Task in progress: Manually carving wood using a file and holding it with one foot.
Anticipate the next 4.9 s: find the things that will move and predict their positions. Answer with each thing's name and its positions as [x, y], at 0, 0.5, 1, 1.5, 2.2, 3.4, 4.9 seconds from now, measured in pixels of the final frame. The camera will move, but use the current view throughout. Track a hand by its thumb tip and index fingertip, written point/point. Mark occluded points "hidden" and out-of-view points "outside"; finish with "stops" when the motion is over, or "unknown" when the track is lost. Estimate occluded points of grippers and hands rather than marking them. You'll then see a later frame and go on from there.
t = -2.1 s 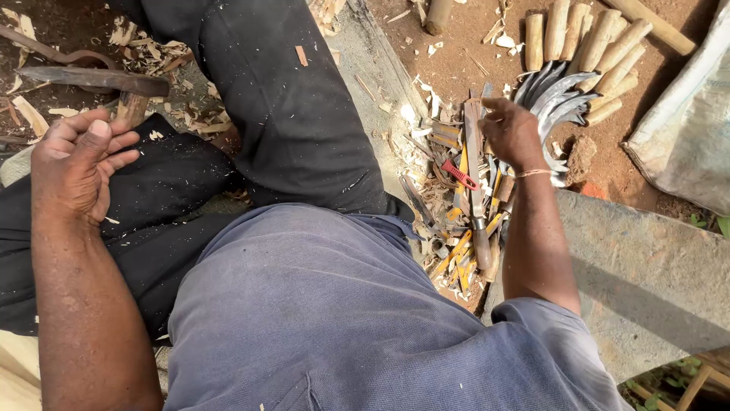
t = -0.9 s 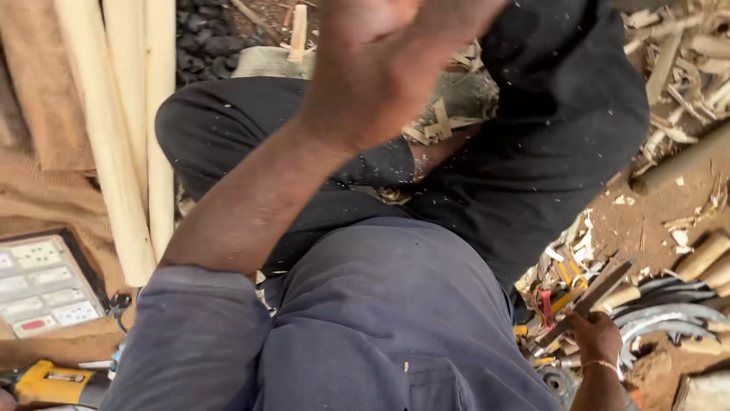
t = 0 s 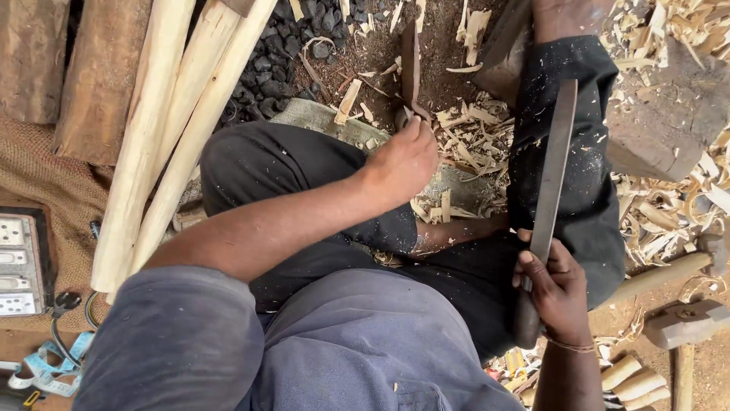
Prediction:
long metal file with wooden handle: [547, 211] [550, 215] [543, 234] [492, 201] [430, 181] [422, 156] [427, 155]
adze with wooden handle: [411, 118] [415, 133] [405, 151] stops
left hand: [406, 165]/[413, 141] [441, 142]/[390, 102] [376, 79]/[401, 60] [415, 50]/[403, 37] [397, 65]/[390, 70] [378, 64]/[370, 67] [372, 76]/[370, 73]
right hand: [526, 254]/[523, 234] [527, 254]/[521, 235] [522, 261]/[517, 240] [479, 243]/[491, 207] [439, 215]/[435, 165] [433, 198]/[433, 156] [444, 200]/[440, 156]

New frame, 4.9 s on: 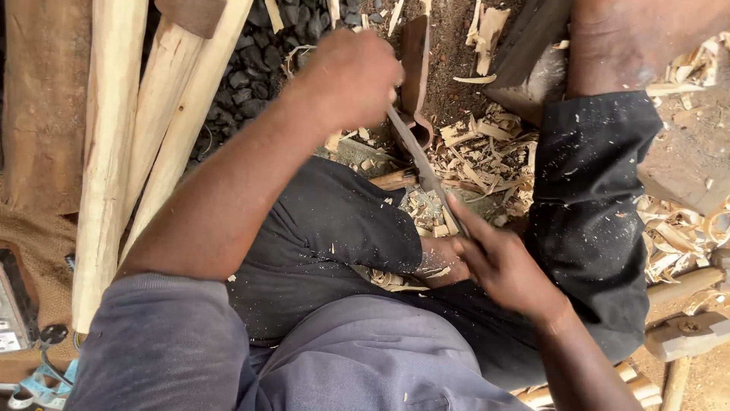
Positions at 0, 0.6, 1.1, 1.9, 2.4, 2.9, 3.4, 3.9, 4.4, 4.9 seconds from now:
long metal file with wooden handle: [439, 192] [450, 212] [447, 212] [433, 182] [432, 186] [443, 198] [443, 202] [447, 204] [455, 217] [457, 217]
left hand: [376, 96]/[374, 91] [382, 118]/[383, 114] [380, 116]/[382, 111] [367, 91]/[365, 84] [365, 97]/[359, 93] [371, 102]/[371, 99] [370, 105]/[367, 103] [377, 116]/[371, 114] [371, 120]/[368, 120] [379, 118]/[373, 120]
right hand: [457, 248]/[454, 196] [469, 270]/[465, 216] [463, 267]/[461, 216] [451, 244]/[447, 192] [453, 242]/[447, 190] [458, 247]/[455, 196] [455, 254]/[454, 200] [465, 258]/[461, 200] [470, 270]/[468, 206] [477, 270]/[471, 210]

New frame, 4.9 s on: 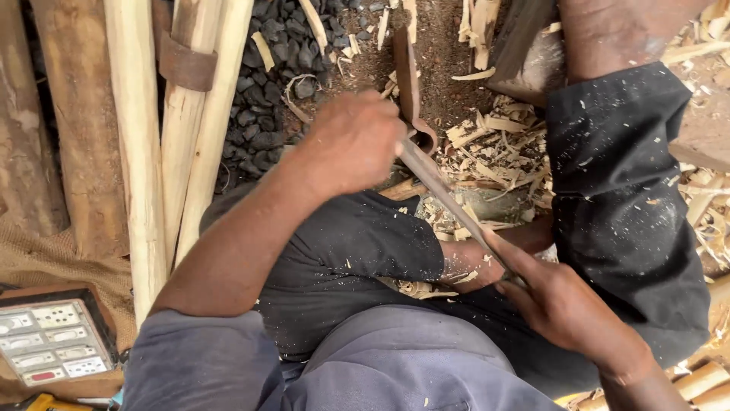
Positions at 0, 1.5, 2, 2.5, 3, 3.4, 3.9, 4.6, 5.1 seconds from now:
long metal file with wooden handle: [468, 221] [431, 162] [434, 165] [437, 174] [441, 181] [423, 159] [422, 154] [466, 212] [465, 209]
left hand: [378, 133]/[374, 136] [362, 82]/[350, 92] [360, 76]/[351, 83] [363, 78]/[352, 92] [367, 83]/[358, 88] [347, 61]/[340, 60] [342, 68]/[334, 73] [387, 131]/[380, 137] [381, 125]/[372, 134]
right hand: [494, 275]/[480, 214] [443, 196]/[436, 151] [444, 193]/[434, 155] [445, 206]/[437, 164] [451, 212]/[442, 169] [432, 187]/[425, 145] [433, 187]/[424, 144] [485, 246]/[474, 199] [474, 247]/[463, 196]

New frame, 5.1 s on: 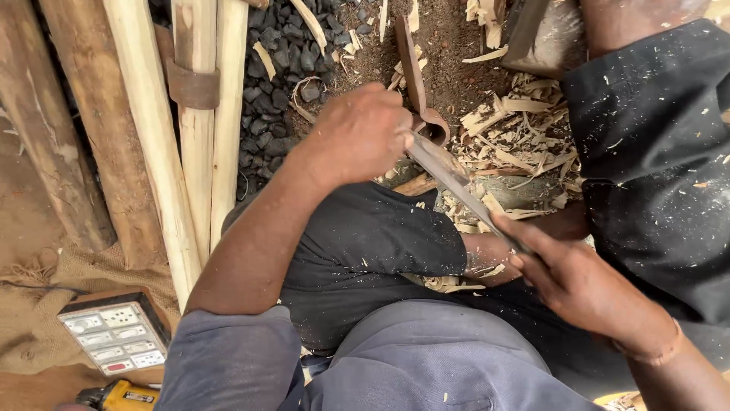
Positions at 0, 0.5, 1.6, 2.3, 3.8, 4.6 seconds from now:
long metal file with wooden handle: [484, 212] [478, 203] [448, 154] [473, 211] [495, 222] [450, 189]
left hand: [388, 127]/[380, 138] [388, 121]/[382, 131] [348, 93]/[347, 102] [371, 118]/[365, 124] [392, 111]/[377, 125] [364, 94]/[347, 104]
right hand: [495, 254]/[480, 199] [498, 244]/[481, 194] [472, 192]/[447, 151] [486, 241]/[470, 189] [501, 245]/[482, 196] [466, 232]/[453, 179]

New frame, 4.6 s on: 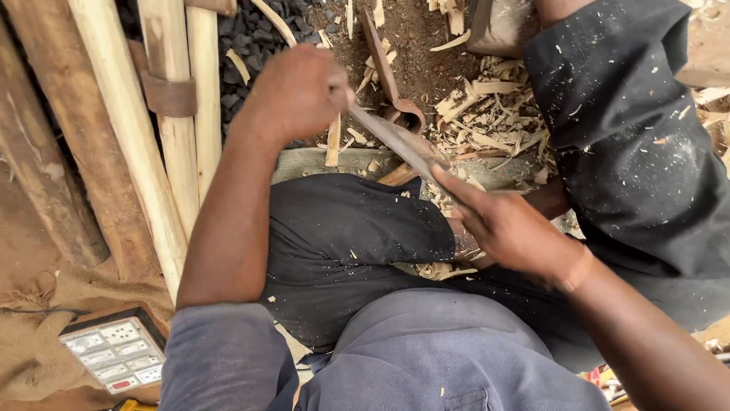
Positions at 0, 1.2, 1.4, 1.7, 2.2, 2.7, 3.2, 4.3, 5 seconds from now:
long metal file with wooden handle: [436, 177] [419, 157] [423, 159] [420, 145] [429, 151] [433, 147] [446, 156] [444, 184] [433, 163]
left hand: [346, 94]/[331, 105] [334, 89]/[331, 95] [331, 83]/[320, 99] [321, 79]/[313, 97] [336, 91]/[332, 102] [340, 82]/[331, 92] [353, 79]/[346, 88] [352, 91]/[347, 106] [341, 97]/[339, 105]
right hand: [454, 216]/[437, 166] [435, 189]/[416, 143] [446, 199]/[424, 151] [430, 163]/[413, 129] [441, 179]/[422, 144] [440, 169]/[421, 136] [454, 172]/[435, 141] [460, 216]/[441, 167] [450, 191]/[431, 151]

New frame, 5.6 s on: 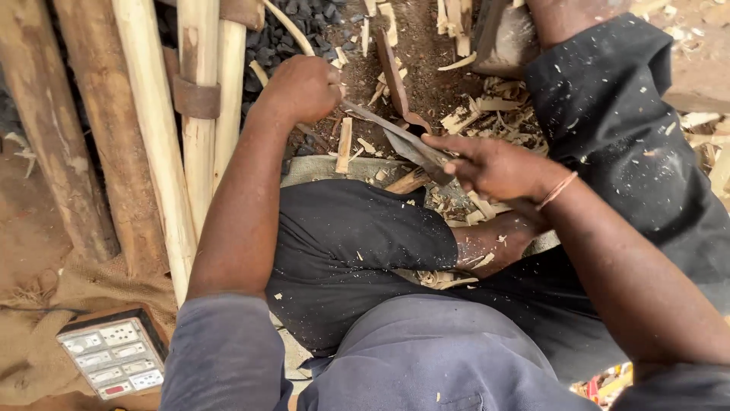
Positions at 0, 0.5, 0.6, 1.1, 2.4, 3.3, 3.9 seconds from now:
long metal file with wooden handle: [436, 155] [428, 150] [435, 166] [432, 169] [507, 206] [573, 265] [576, 271]
adze with wooden handle: [420, 171] [420, 171] [420, 171] [420, 171] [420, 171] [420, 171] [318, 131]
left hand: [335, 92]/[334, 103] [332, 88]/[329, 92] [344, 99]/[340, 106] [327, 90]/[316, 98] [264, 280]/[250, 262] [250, 299]/[244, 291] [167, 329]/[134, 298]
right hand: [443, 172]/[423, 139] [438, 174]/[420, 139] [457, 205]/[436, 161] [452, 201]/[442, 157] [499, 234]/[512, 186] [555, 285]/[593, 233] [555, 301]/[592, 249]

